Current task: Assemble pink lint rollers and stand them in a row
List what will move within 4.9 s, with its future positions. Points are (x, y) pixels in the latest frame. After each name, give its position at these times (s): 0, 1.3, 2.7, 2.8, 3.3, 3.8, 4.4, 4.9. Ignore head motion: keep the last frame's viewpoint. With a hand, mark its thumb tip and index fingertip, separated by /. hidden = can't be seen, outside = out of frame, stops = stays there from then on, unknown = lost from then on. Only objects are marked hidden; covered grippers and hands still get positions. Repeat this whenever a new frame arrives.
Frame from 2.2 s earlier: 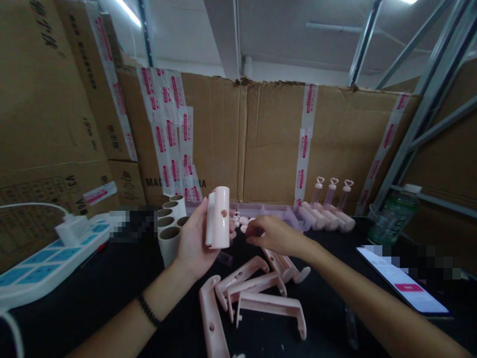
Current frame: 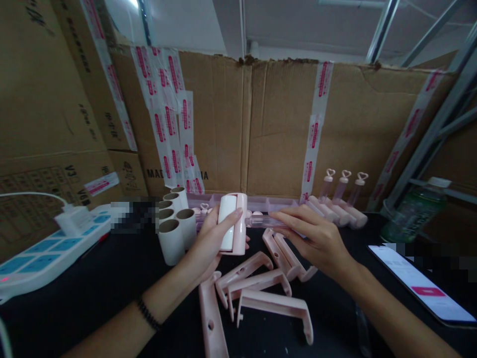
pink lint roller head with white roll: (233, 224) (234, 225) (213, 255) (213, 260) (221, 273) (219, 284) (219, 292) (219, 296)
clear purple handle tube: (265, 221) (266, 224) (220, 198) (226, 201) (247, 212) (251, 219) (255, 222) (257, 223)
pink heart-loop cap: hidden hidden hidden (242, 194) (261, 200) (263, 207) (266, 213) (267, 213)
left hand: (245, 212)/(237, 206) (248, 212)/(241, 210) (226, 197)/(231, 208) (231, 203)/(237, 209) (249, 222)/(246, 227) (252, 227)/(249, 230) (256, 232)/(253, 233) (255, 235)/(255, 234)
right hand: (280, 230)/(267, 216) (278, 232)/(269, 221) (230, 197)/(232, 194) (234, 194)/(241, 197) (260, 189)/(270, 209) (259, 192)/(270, 215) (259, 202)/(273, 220) (260, 198)/(272, 218)

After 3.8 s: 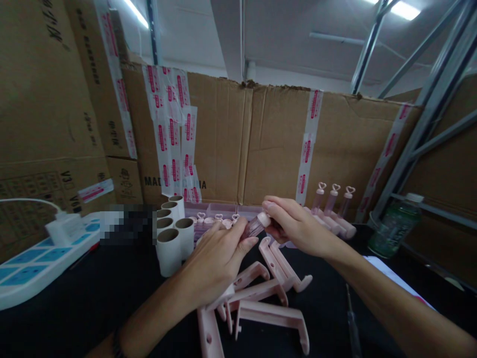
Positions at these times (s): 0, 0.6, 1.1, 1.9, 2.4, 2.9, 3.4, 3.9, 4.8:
pink lint roller head with white roll: (222, 293) (222, 301) (222, 306) (228, 291) (232, 282) (240, 236) (248, 235) (262, 234) (266, 243)
clear purple handle tube: (253, 229) (256, 232) (258, 233) (258, 237) (244, 216) (218, 205) (220, 208) (228, 216) (232, 219)
pink heart-loop cap: (265, 218) (268, 223) (269, 223) (269, 227) (254, 196) (203, 184) (202, 194) (201, 203) (202, 205)
translucent roller cover: hidden hidden hidden hidden hidden (306, 228) (324, 233) (306, 246) (277, 247)
left hand: (254, 236)/(250, 240) (258, 241)/(253, 243) (257, 245)/(255, 244) (259, 251)/(256, 246) (248, 220)/(243, 231) (234, 205)/(228, 207) (235, 210)/(230, 209) (243, 213)/(235, 213) (250, 222)/(245, 222)
right hand: (262, 204)/(271, 226) (262, 213)/(274, 230) (262, 209)/(273, 228) (265, 212)/(271, 230) (291, 184)/(285, 201) (312, 235)/(307, 228) (325, 239)/(334, 225) (316, 220)/(309, 208) (282, 230)/(284, 212)

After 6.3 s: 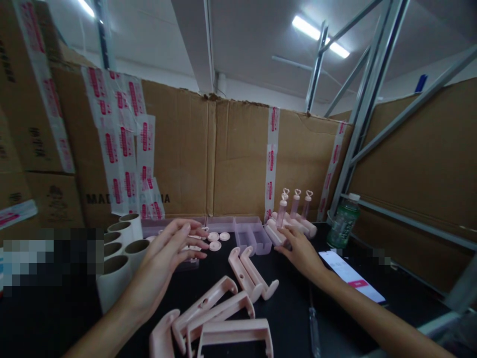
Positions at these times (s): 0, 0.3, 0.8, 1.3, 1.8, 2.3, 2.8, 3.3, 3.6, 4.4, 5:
pink lint roller head with white roll: (275, 235) (276, 237) (269, 224) (269, 227) stops
clear purple handle tube: (281, 215) (281, 215) (271, 207) stops
pink heart-loop cap: (284, 200) (284, 200) (274, 194) stops
translucent roller cover: (273, 238) (274, 240) (268, 227) (268, 230) stops
white adhesive paper roll: (116, 281) (116, 281) (116, 281) (116, 281) (116, 281) (144, 262) (177, 239) (181, 252) (173, 279) (171, 287) (170, 257)
round pink end plug: hidden hidden hidden hidden hidden (214, 244) (213, 199) (192, 221) (192, 244) (187, 231) (182, 221)
left hand: (196, 225)/(201, 227) (196, 227)/(200, 228) (192, 226)/(197, 229) (192, 243)/(197, 249) (139, 261)/(87, 291) unknown
right hand: (280, 245)/(278, 230) (284, 243)/(289, 257) (271, 239)/(269, 238) (249, 233)/(245, 233) (212, 253)/(222, 246) (215, 243)/(220, 241) (215, 212)/(214, 197) (192, 252)/(184, 219) (191, 252)/(188, 239) unknown

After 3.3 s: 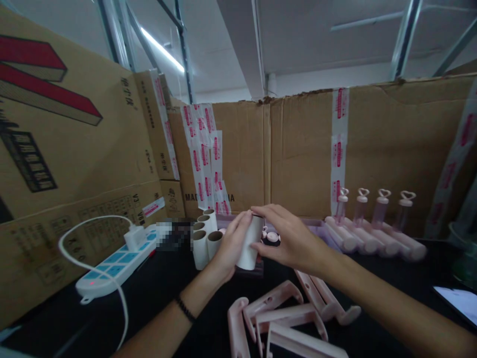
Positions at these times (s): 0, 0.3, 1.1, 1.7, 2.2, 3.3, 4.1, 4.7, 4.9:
white adhesive paper roll: (250, 243) (247, 263) (247, 269) (243, 245) (244, 231) (254, 227) (275, 253) stops
round pink end plug: (256, 216) (256, 236) (251, 224) (246, 215) hidden hidden hidden hidden hidden
round pink end plug: hidden hidden hidden hidden (280, 236) (275, 235) (274, 278) (276, 283) (275, 283)
left hand: (253, 213)/(257, 217) (251, 227)/(263, 237) (252, 228)/(270, 250) (241, 212)/(253, 217) (241, 216)/(241, 215) (250, 218)/(245, 210) (270, 231)/(269, 218) (273, 234)/(270, 224) (272, 234)/(271, 224)
right hand: (257, 244)/(249, 214) (255, 243)/(252, 231) unknown

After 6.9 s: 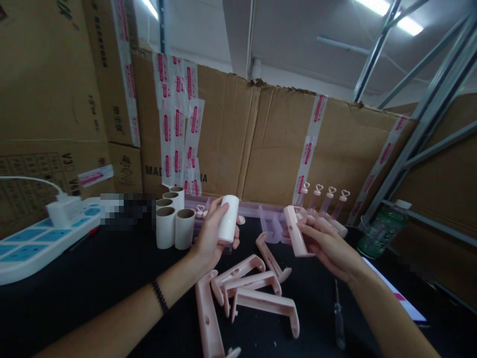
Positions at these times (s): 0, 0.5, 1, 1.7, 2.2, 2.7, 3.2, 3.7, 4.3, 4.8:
white adhesive paper roll: (228, 220) (237, 220) (245, 224) (249, 225) (241, 220) (246, 222) (249, 221) (243, 230) (234, 222) (214, 208)
round pink end plug: (225, 242) (244, 236) (252, 244) hidden hidden hidden hidden hidden hidden hidden
pink U-shaped roller frame: (296, 232) (281, 216) (270, 218) (262, 223) (252, 235) (259, 236) (259, 238) (257, 236) (251, 224) (229, 208)
left hand: (231, 205)/(229, 201) (237, 211)/(227, 203) (247, 215)/(236, 207) (255, 220)/(246, 204) (254, 218)/(252, 197) (257, 222)/(255, 197) (260, 226)/(261, 197) (251, 223)/(256, 200) (241, 207)/(243, 189) (227, 197)/(228, 198)
right hand: (296, 225)/(296, 228) (269, 205)/(271, 200) (260, 204)/(259, 209) (260, 204)/(253, 203) (262, 207)/(252, 203) (267, 205)/(256, 203) (271, 206)/(259, 201) (274, 213)/(257, 197) (282, 203)/(267, 194) (230, 254)/(226, 246)

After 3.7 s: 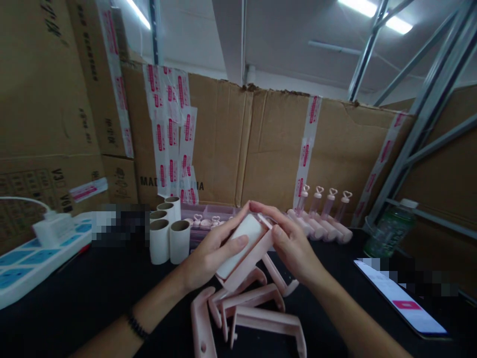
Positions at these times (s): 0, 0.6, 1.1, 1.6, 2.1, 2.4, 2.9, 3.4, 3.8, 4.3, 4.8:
white adhesive paper roll: (238, 245) (230, 235) (207, 221) (207, 226) (220, 230) (220, 229) (222, 229) (222, 232) (224, 233) (223, 228) (239, 223)
pink U-shaped roller frame: (250, 259) (244, 239) (221, 221) (221, 224) (234, 230) (233, 230) (235, 231) (237, 233) (239, 234) (237, 230) (247, 222)
clear purple handle tube: hidden hidden hidden (238, 249) (261, 223) (260, 228) (260, 229) (262, 232) (263, 234) (264, 230) (264, 215)
left hand: (247, 237)/(253, 210) (236, 219)/(239, 198) (221, 209)/(223, 209) (218, 212)/(220, 212) (234, 218)/(225, 208) (236, 218)/(227, 209) (239, 219)/(228, 209) (241, 222)/(229, 209) (244, 224)/(233, 210) (242, 217)/(232, 208) (254, 233)/(241, 199)
right hand: (272, 226)/(253, 207) (280, 212)/(265, 202) (228, 268)/(224, 259) (230, 258)/(230, 250) (272, 235)/(269, 224) (271, 237)/(266, 226) (272, 238)/(267, 227) (270, 239)/(265, 230) (272, 237)/(267, 235) (270, 231)/(271, 233) (250, 217)/(264, 223)

